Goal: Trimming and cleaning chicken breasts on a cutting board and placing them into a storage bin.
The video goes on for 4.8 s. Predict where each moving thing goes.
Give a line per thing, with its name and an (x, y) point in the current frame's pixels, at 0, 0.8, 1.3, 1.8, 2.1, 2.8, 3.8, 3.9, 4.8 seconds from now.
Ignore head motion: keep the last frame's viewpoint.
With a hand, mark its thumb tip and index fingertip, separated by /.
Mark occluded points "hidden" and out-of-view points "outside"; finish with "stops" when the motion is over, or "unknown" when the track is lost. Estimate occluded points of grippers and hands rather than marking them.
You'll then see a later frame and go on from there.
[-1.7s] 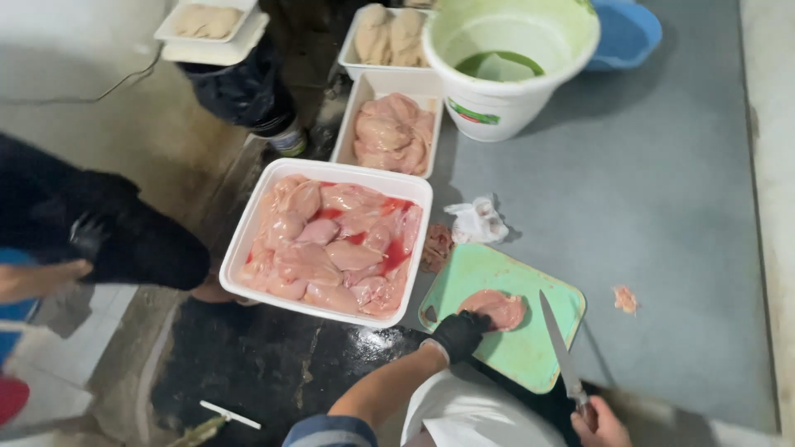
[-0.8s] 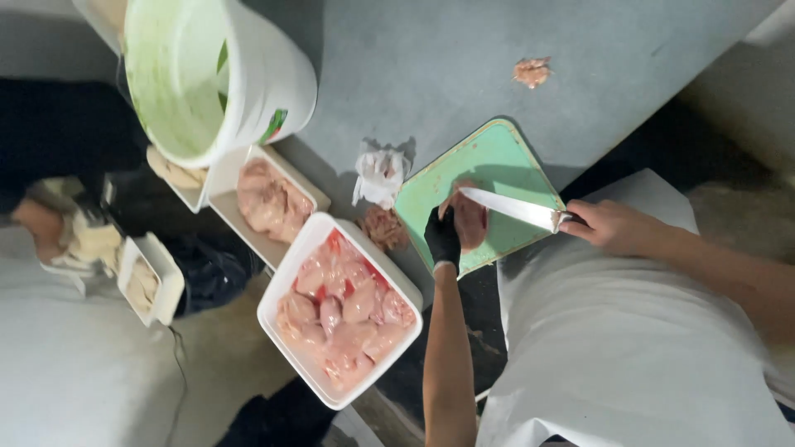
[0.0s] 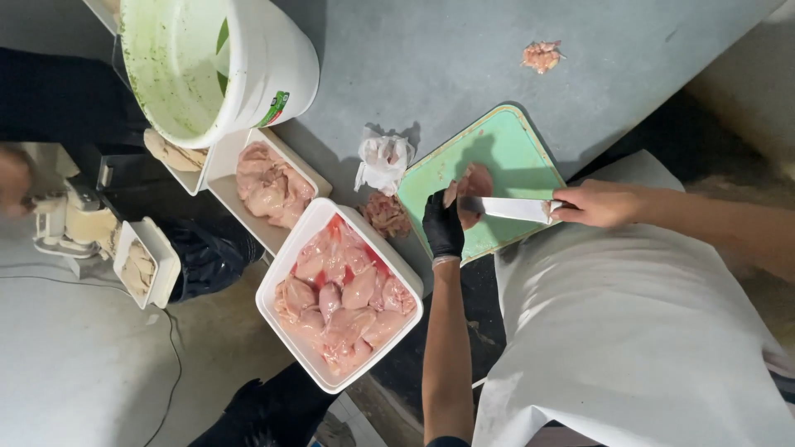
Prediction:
chef's knife with wooden handle: (522, 210) (558, 200) (554, 184) (526, 207) (505, 198) (504, 213) (571, 193) (584, 178) (546, 163)
raw chicken breast: (472, 196) (469, 215) (480, 201) (471, 218) (471, 219) (463, 220) (459, 209) stops
left hand: (452, 191)/(453, 194) (467, 178)/(435, 148) (471, 181)/(470, 177) (462, 189)/(451, 182) (461, 194)/(450, 188) (446, 195)/(436, 189) (491, 142)/(486, 141) (497, 166)/(494, 160) (522, 150)/(485, 140)
right hand: (555, 210)/(575, 214) (597, 214)/(626, 224) (593, 206)/(621, 215) (561, 218)/(584, 224) (536, 210)/(552, 211) (533, 221)/(558, 226) (609, 213)/(632, 221) (623, 204)/(630, 204) (575, 178)/(595, 180)

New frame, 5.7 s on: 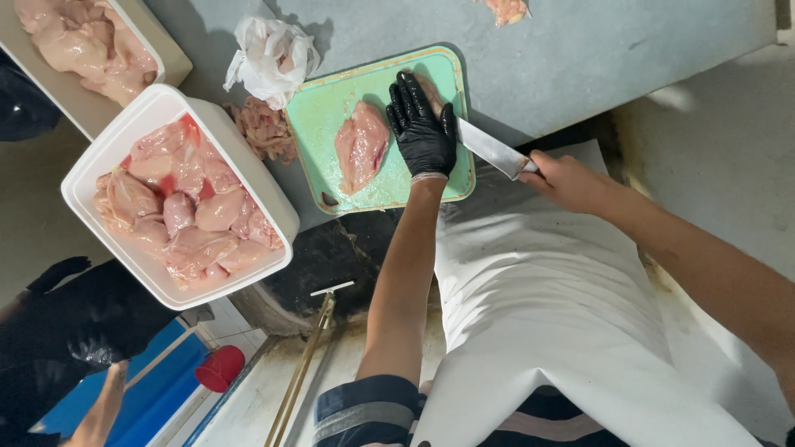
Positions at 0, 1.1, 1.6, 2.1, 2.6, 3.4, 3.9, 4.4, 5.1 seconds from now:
chef's knife with wooden handle: (494, 151) (549, 159) (502, 183) (478, 185) (415, 199) (417, 224) (450, 194) (465, 183) (453, 195)
raw chicken breast: (361, 147) (361, 147) (361, 147) (384, 134) (362, 167) (362, 154) (376, 152) (419, 129) (423, 122)
narrow chicken tenderloin strip: (430, 97) (452, 120) (200, 95) hidden hidden hidden hidden hidden hidden
left hand: (447, 106)/(409, 79) (454, 110)/(443, 98) (196, 81)/(173, 67) (380, 121)/(376, 101) (360, 145)/(362, 137) (263, 116)/(261, 102) (376, 158)/(363, 138) (415, 157)/(403, 138) (390, 161)/(383, 152)
right hand: (524, 179)/(542, 180) (577, 200)/(594, 198) (531, 223)/(540, 231) (497, 235)/(515, 241) (441, 224)/(466, 242) (446, 255)/(465, 261) (476, 246)/(486, 239) (484, 240)/(499, 230) (478, 238)/(498, 239)

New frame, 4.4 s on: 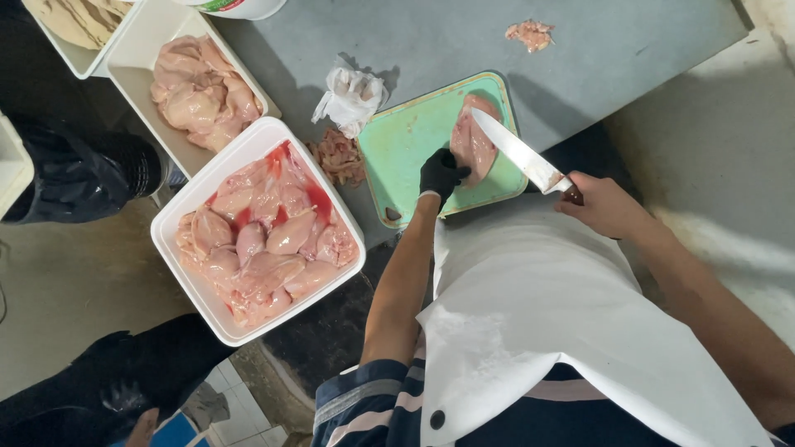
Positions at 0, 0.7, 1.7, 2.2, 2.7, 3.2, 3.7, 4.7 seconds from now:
chef's knife with wooden handle: (528, 160) (516, 179) (560, 141) (520, 104) (532, 167) (518, 162) (518, 195) (527, 218)
raw chicken breast: (473, 139) (476, 134) (505, 130) (504, 129) (509, 134) (513, 128) (514, 135) (503, 142)
left hand: (468, 169)/(455, 157) (449, 170)/(441, 166) (510, 149)/(512, 112) (509, 151)/(507, 116) (510, 159)/(512, 124) (514, 155)/(513, 118) (525, 168)/(518, 121) (480, 124)/(481, 125)
right hand: (554, 206)/(564, 200) (546, 211)/(563, 213) (595, 168)/(603, 185) (542, 127)/(552, 149) (557, 187)/(566, 201) (535, 165)/(533, 181) (541, 203)/(546, 212) (565, 234)/(574, 239)

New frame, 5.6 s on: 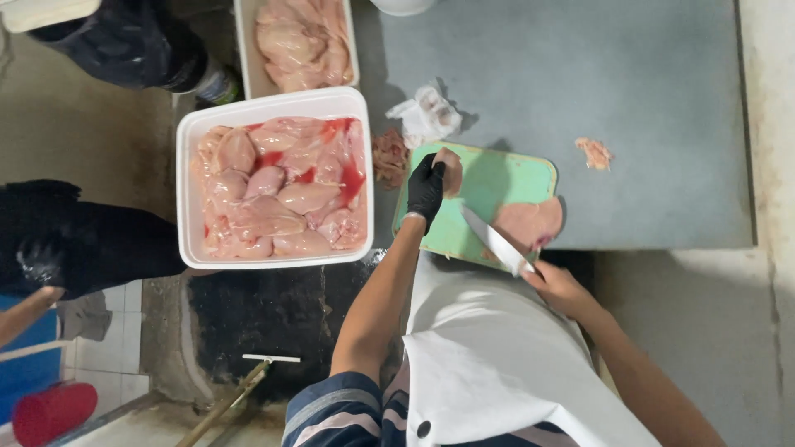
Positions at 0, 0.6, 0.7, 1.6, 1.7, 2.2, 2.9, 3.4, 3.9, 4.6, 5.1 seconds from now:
chef's knife with wooden handle: (504, 250) (563, 239) (569, 247) (570, 241) (569, 241) (562, 238) (557, 214) (541, 246) (531, 254) (519, 266) (515, 308)
raw chicken breast: (528, 223) (528, 223) (528, 223) (552, 211) (551, 212) (543, 209) (546, 209) (538, 213) stops
left hand: (442, 163)/(435, 157) (397, 100)/(392, 71) (455, 155)/(463, 127) (521, 242)/(531, 209) (519, 242)/(527, 209) (519, 230)/(530, 200) (526, 235)/(537, 205) (524, 238)/(534, 208) (524, 243)/(535, 208) (531, 255)/(540, 208) (539, 238)/(549, 208)
right hand: (520, 267)/(526, 276) (574, 267)/(565, 292) (580, 276)/(573, 304) (583, 269)/(584, 295) (580, 268)/(581, 293) (577, 268)/(581, 293) (558, 233)/(564, 261) (556, 267)/(559, 291) (543, 269)/(545, 293) (528, 277)/(537, 301) (538, 335)/(538, 351)

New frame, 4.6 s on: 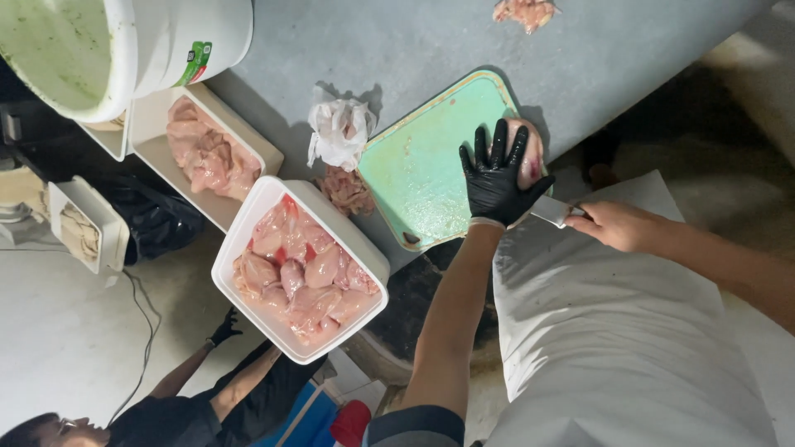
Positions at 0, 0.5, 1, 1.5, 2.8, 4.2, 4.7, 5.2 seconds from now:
chef's knife with wooden handle: (547, 209) (575, 251) (575, 224) (501, 197) (505, 242) hidden hidden (482, 145)
raw chicken breast: (522, 155) (522, 153) (523, 149) (517, 149) (517, 149) (514, 168) (520, 178) (391, 199)
thin chicken slice: hidden hidden hidden (449, 189) (320, 261) hidden hidden hidden
left hand: (553, 184)/(525, 130) (549, 161)/(532, 127) (483, 121)/(477, 103) (415, 182)/(411, 171) (282, 255)/(280, 239) (524, 169)/(525, 121) (514, 170)/(519, 156) (378, 216)/(383, 202)
right hand: (564, 216)/(593, 232) (616, 271)/(629, 284) (620, 248)/(648, 249) (532, 215)/(556, 227) (537, 259)/(564, 254) unknown

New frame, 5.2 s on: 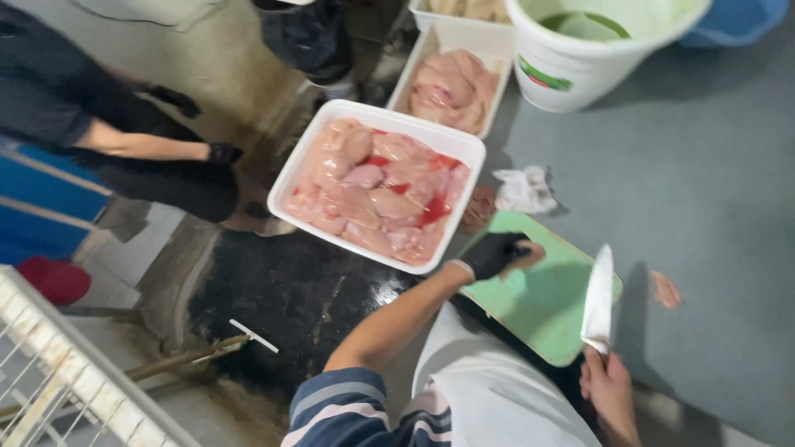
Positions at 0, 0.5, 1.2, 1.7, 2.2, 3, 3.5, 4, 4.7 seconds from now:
chef's knife with wooden handle: (599, 309) (604, 314) (578, 312) (612, 283) (659, 243) (620, 303) (643, 284) (564, 286) (556, 294)
raw chicken breast: (522, 255) (510, 235) (505, 236) (508, 238) (517, 252) hidden hidden hidden hidden
left hand: (523, 251)/(533, 250) (518, 271)/(521, 217) (520, 230)/(517, 217) (523, 243)/(528, 226) (525, 250)/(516, 255) unknown
right hand: (590, 351)/(591, 365) (587, 357)/(584, 371) (573, 358)/(574, 352) unknown

